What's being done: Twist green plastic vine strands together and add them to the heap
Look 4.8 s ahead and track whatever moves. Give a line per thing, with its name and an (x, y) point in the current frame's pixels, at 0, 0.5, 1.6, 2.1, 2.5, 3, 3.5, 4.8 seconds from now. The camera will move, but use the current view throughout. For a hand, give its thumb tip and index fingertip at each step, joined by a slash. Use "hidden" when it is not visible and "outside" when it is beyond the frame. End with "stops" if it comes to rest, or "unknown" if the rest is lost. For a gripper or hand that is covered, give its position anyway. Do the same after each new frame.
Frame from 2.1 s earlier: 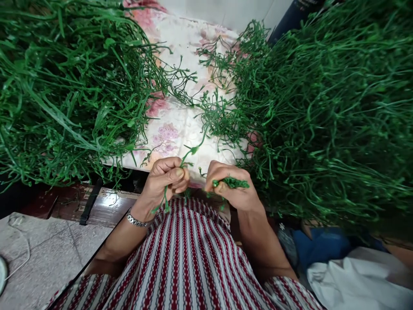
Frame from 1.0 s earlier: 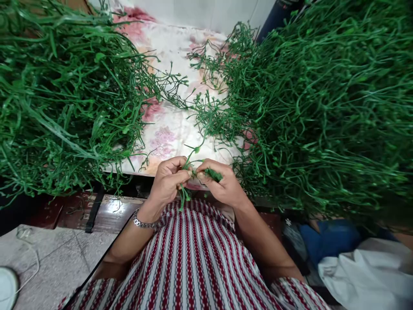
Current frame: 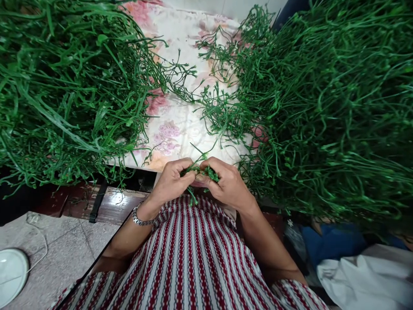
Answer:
long branched green plastic vine strand: (192, 170) (197, 179) (173, 170) (185, 166) (187, 161) (191, 166) (190, 166) (192, 156)
bunch of green plastic sprigs: (212, 175) (216, 182) (234, 176) (210, 175) outside hidden hidden hidden
left hand: (194, 173)/(190, 178) (194, 192)/(186, 192) (187, 173)/(184, 183) (203, 165)/(201, 165) (196, 160)/(201, 160) (200, 167)/(202, 169) (200, 168)/(202, 172) (200, 158)/(205, 161)
right hand: (201, 175)/(199, 171) (200, 190)/(206, 195) (215, 179)/(217, 187) (193, 177)/(194, 169) (386, 202)/outside (348, 156)/(401, 123) (349, 144)/(391, 98) (328, 161)/(351, 133)

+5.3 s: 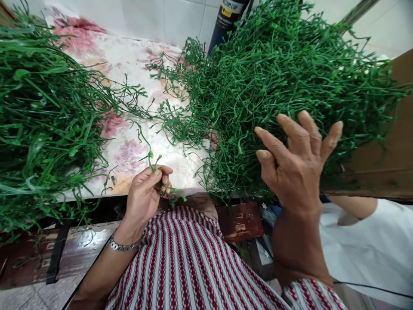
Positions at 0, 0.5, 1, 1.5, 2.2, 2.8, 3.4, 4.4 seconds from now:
long branched green plastic vine strand: (155, 171) (150, 169) (155, 171) (158, 172) (137, 166) (159, 169) (153, 172) (146, 171)
left hand: (161, 171)/(168, 171) (156, 169)/(163, 171) (163, 173)/(168, 175) (164, 174)/(169, 175) (144, 163)/(154, 163) (158, 171)/(159, 169) (154, 173)/(152, 175) (146, 168)/(147, 180)
right hand: (257, 150)/(257, 130) (256, 159)/(260, 134) (222, 149)/(220, 126) (259, 143)/(253, 118) (168, 186)/(167, 162) (167, 176)/(164, 175) (162, 180)/(160, 174) (155, 187)/(159, 193)

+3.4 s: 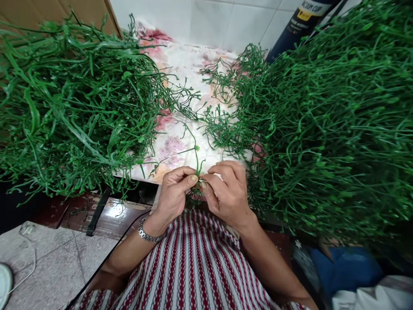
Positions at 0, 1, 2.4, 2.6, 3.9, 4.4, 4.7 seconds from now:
long branched green plastic vine strand: (197, 173) (191, 170) (190, 169) (190, 169) (200, 179) stops
left hand: (199, 175)/(195, 176) (195, 168)/(192, 180) (194, 165)/(189, 180) (194, 164)/(186, 181) (199, 173)/(202, 171) (202, 185)/(196, 185) (196, 185)/(195, 188)
right hand: (203, 183)/(203, 177) (196, 188)/(197, 194) (198, 185)/(198, 193) (197, 190)/(196, 196) (206, 186)/(204, 186) (203, 184)/(202, 184) (201, 186)/(201, 184)

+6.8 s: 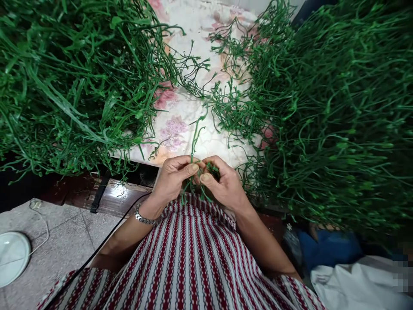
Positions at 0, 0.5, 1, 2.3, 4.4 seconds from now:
small bunch of green plastic sprigs: (213, 171) (212, 173) (209, 178) (226, 185) hidden
left hand: (200, 165)/(201, 165) (201, 169)/(193, 173) (203, 173)/(196, 178) (196, 152)/(188, 164) (191, 172)/(185, 182)
right hand: (201, 174)/(201, 168) (202, 175)/(202, 178) (195, 182)/(205, 186) (220, 189)/(218, 199) (307, 190)/(316, 161)

